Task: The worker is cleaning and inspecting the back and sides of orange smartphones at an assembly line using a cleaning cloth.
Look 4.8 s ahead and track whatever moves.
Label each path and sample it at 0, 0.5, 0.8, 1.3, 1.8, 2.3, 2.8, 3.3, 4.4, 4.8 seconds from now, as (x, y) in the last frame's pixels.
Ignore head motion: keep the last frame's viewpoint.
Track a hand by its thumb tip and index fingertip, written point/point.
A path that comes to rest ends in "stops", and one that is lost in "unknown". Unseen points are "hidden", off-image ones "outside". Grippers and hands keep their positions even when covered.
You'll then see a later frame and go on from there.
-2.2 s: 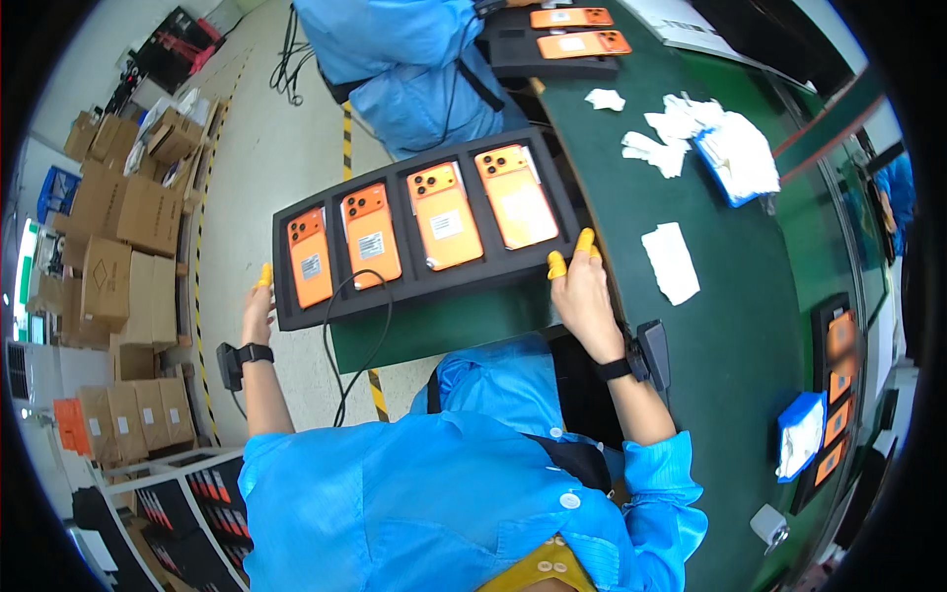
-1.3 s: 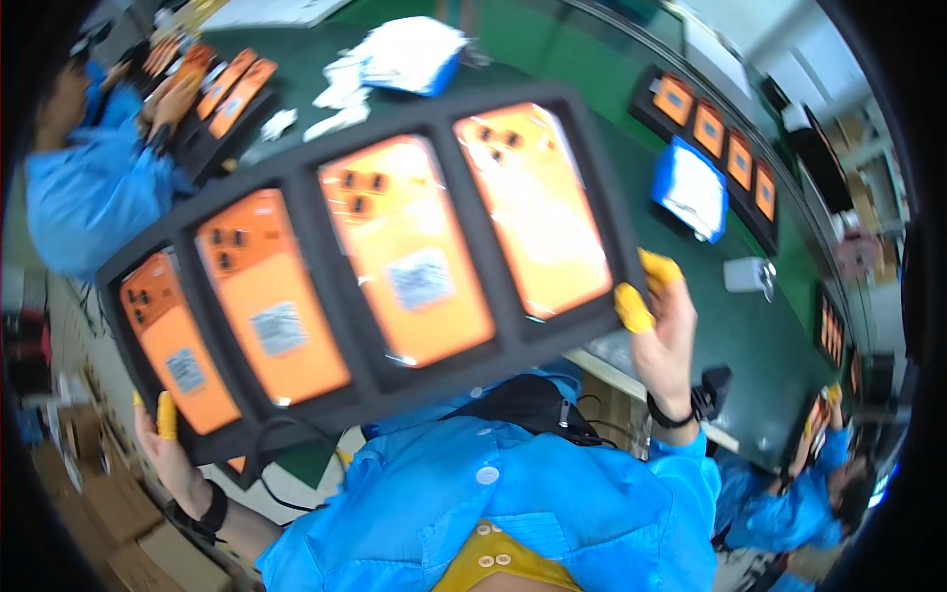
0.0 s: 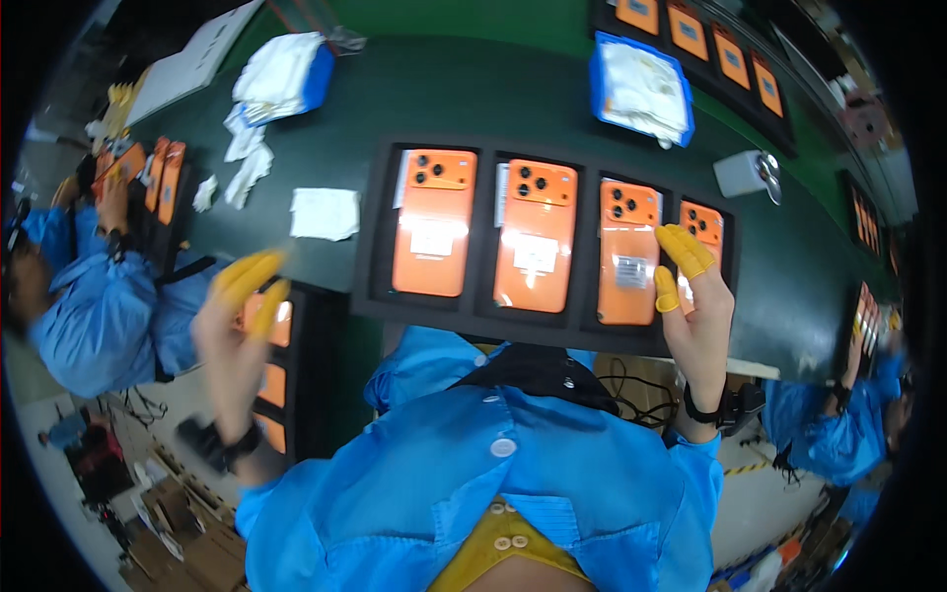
black foam phone tray: (555, 249) (574, 242) (536, 246) (468, 229) stops
white cleaning cloth: (324, 213) (339, 209) (356, 222) (590, 355) (704, 302) (685, 312) (750, 245) (775, 177) (603, 311) (671, 206)
orange smartphone: (701, 237) (701, 237) (673, 260) (639, 255) (639, 255) (607, 261) (617, 267) (642, 275) (639, 245) (632, 245)
orange smartphone: (629, 253) (629, 253) (594, 246) (515, 228) stops
left hand: (262, 287)/(259, 257) (316, 199)/(309, 188) (365, 243)/(355, 217) (583, 343)/(592, 309) (577, 326)/(584, 298) (539, 329)/(537, 294) (581, 339)/(559, 272) (594, 351)/(603, 291) (563, 312)/(569, 298) (565, 307)/(564, 299)
right hand: (669, 282)/(670, 244) (735, 306)/(749, 291) (699, 310)/(716, 291) (605, 360)/(599, 317) (726, 299)/(722, 285) (717, 284)/(703, 276) (750, 250)/(765, 230) (780, 197)/(780, 184) (608, 346)/(601, 316) (666, 255)/(661, 223)

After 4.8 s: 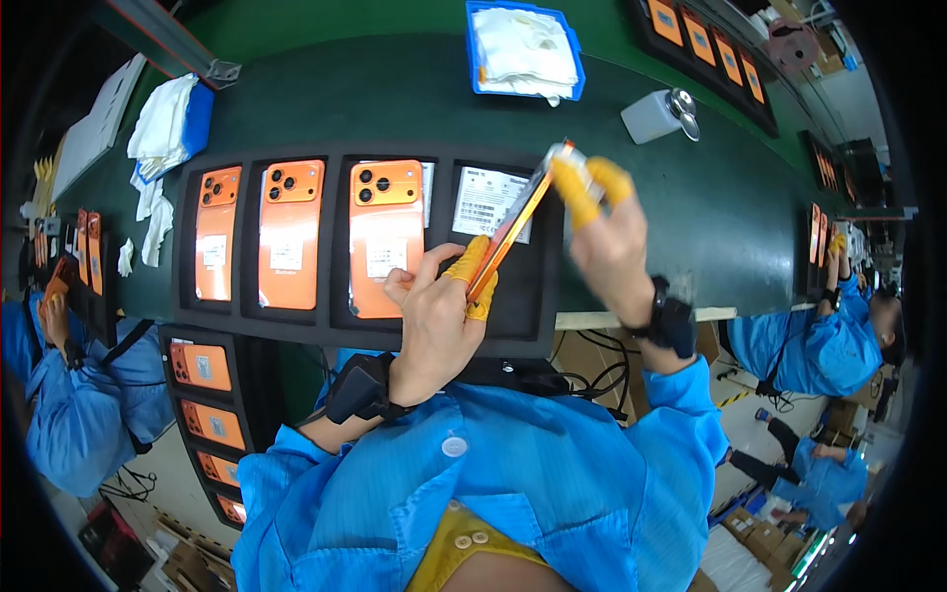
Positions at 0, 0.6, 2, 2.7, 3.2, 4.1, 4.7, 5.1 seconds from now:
white cleaning cloth: (567, 163) (493, 276) (591, 227) (587, 201) (478, 317) (531, 120) (507, 208) (421, 234)
orange smartphone: (518, 219) (533, 203) (510, 244) (480, 300) (480, 260) (463, 245) (462, 184) (449, 151)
left hand: (474, 295)/(470, 286) (482, 292)/(478, 268) (474, 263)/(493, 221) (449, 243)/(497, 277) (447, 216)/(501, 228) (443, 202)/(489, 217) (432, 167)/(479, 168) (395, 159)/(443, 140)
right hand: (569, 217)/(554, 186) (520, 288)/(504, 278) (584, 263)/(583, 230) (590, 236)/(587, 203) (500, 347)/(474, 335) (547, 155)/(523, 111) (514, 257)/(484, 234) (460, 273)/(420, 240)

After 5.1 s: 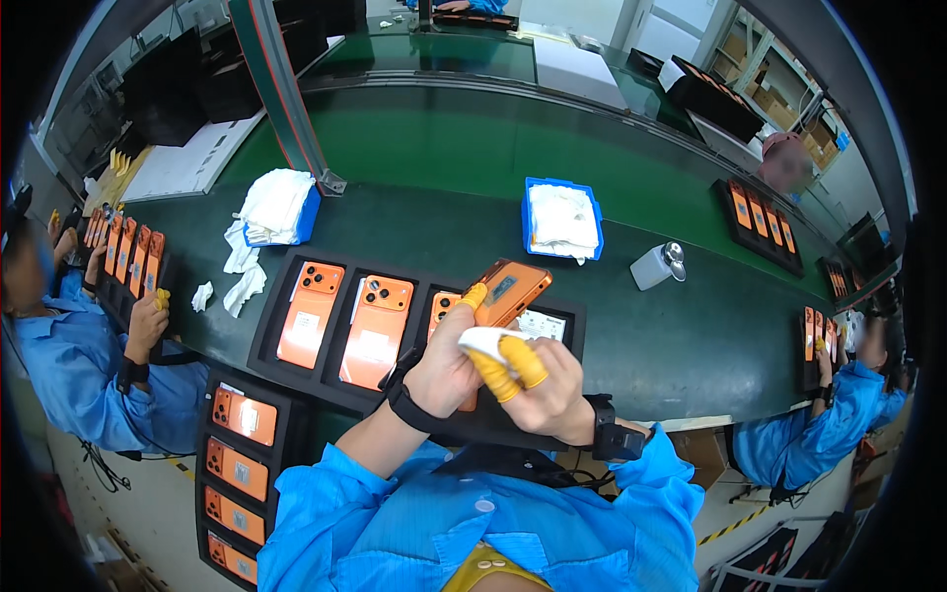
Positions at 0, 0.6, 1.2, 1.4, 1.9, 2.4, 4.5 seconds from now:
white cleaning cloth: (488, 343) (591, 257) (561, 259) (517, 329) (595, 304) (584, 300) hidden
orange smartphone: (506, 293) (509, 293) (499, 301) (506, 295) (538, 306) (542, 329) (542, 329)
orange smartphone: (447, 321) (447, 321) (447, 321) (447, 321) (447, 321) (436, 340) (452, 343)
left hand: (471, 293)/(505, 284) (478, 289)/(507, 286) (474, 300)/(498, 292) (471, 295)/(501, 286) (563, 334)/(538, 312) (462, 396)/(413, 367) (470, 364)/(463, 349)
right hand: (509, 376)/(490, 345) (583, 301)/(574, 257) (562, 307)/(549, 269) (534, 356)/(516, 331) (605, 333)/(596, 303) (594, 323)/(586, 296) (683, 272)/(680, 252)

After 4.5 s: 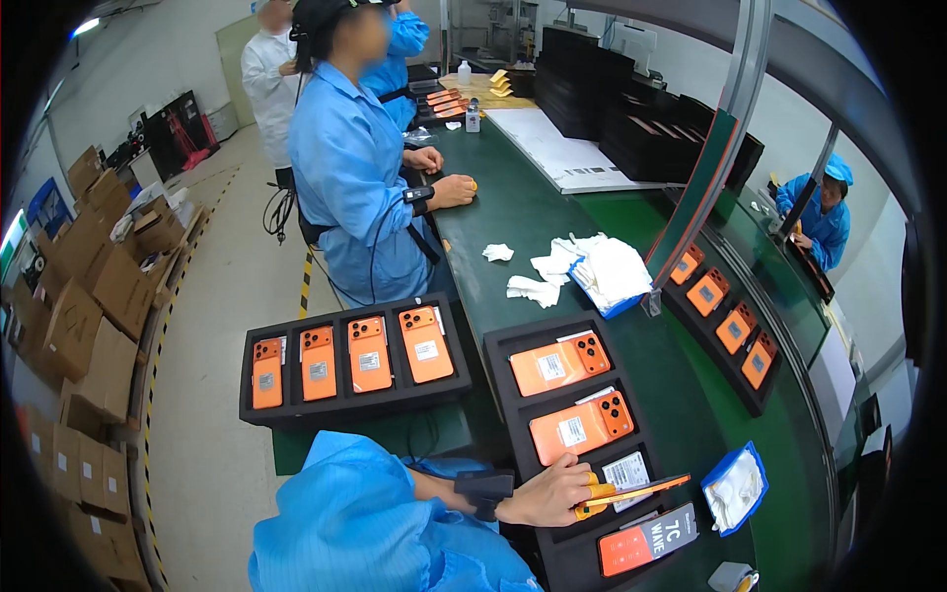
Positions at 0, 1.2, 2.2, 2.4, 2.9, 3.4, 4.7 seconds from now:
white cleaning cloth: hidden hidden (759, 529) (770, 517) (798, 534) (798, 541) (750, 576)
left hand: (591, 506)/(599, 493) (596, 506)/(608, 491) (590, 501)/(600, 490) (589, 502)/(598, 489) (593, 498)/(599, 484) (590, 500)/(598, 483) (568, 496)/(577, 480)

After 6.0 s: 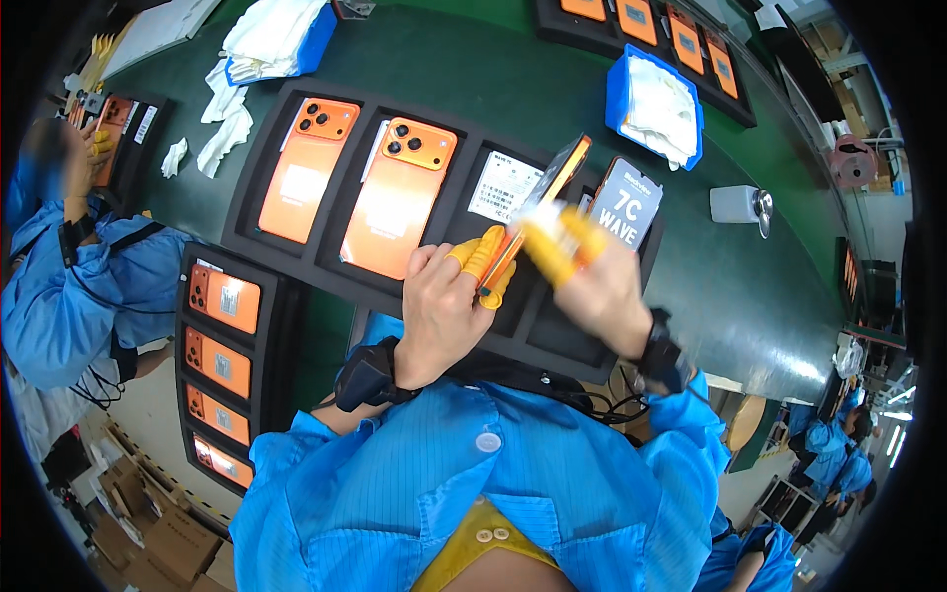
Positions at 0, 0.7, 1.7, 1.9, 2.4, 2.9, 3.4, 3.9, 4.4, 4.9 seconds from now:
white cleaning cloth: (545, 222) (585, 139) (499, 253) (573, 136) (584, 154) (569, 171) (704, 146) (663, 144) (581, 146) (577, 78)
orange smartphone: (536, 212) (523, 218) (525, 210) (523, 209) (538, 165) (574, 139) (515, 170) (543, 249) (523, 211) (505, 225)
left hand: (490, 280)/(483, 259) (494, 270)/(481, 250) (488, 276)/(484, 244) (511, 250)/(501, 191) (492, 200)/(514, 159) (512, 167)/(535, 123) (508, 184)/(502, 131) (514, 186)/(552, 218) (484, 157)/(534, 156) (482, 155)/(529, 166)
right hand: (549, 260)/(530, 233) (594, 181)/(576, 143) (517, 285)/(501, 260) (577, 181)/(569, 139) (581, 213)/(580, 158) (560, 226)/(555, 181) (687, 189)/(702, 150) (653, 184)/(658, 149) (581, 190)/(565, 155) (589, 135)/(572, 89)

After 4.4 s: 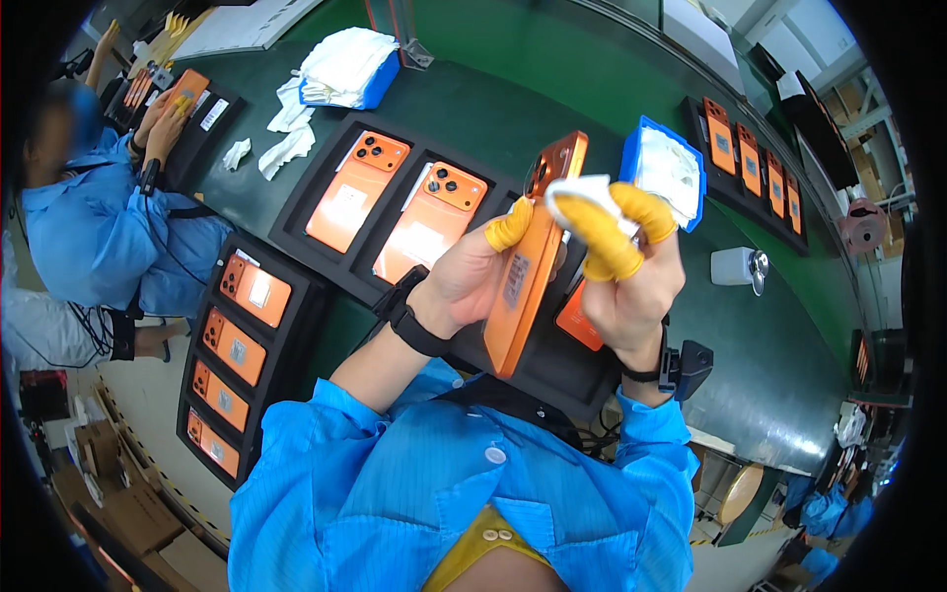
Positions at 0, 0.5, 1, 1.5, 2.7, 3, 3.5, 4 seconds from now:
white cleaning cloth: (583, 200) (585, 146) (503, 262) (576, 154) (607, 146) (592, 170) (519, 221) (548, 226)
orange smartphone: (534, 255) (518, 265) (485, 197) (531, 223) (531, 180) (513, 170) (512, 167) (521, 162)
left hand: (507, 205)/(549, 210) (506, 204)/(544, 218) (467, 162)/(508, 169) (500, 174)/(554, 178) (496, 184)/(515, 172) (482, 172)/(495, 157) (476, 176)/(499, 161) (496, 162)/(518, 147)
right hand: (583, 239)/(567, 204) (594, 195)/(578, 153) (514, 305)/(478, 272) (577, 197)/(567, 158) (610, 207)/(600, 151) (601, 223)/(588, 171) (524, 270)/(509, 228) (557, 247)/(531, 221)

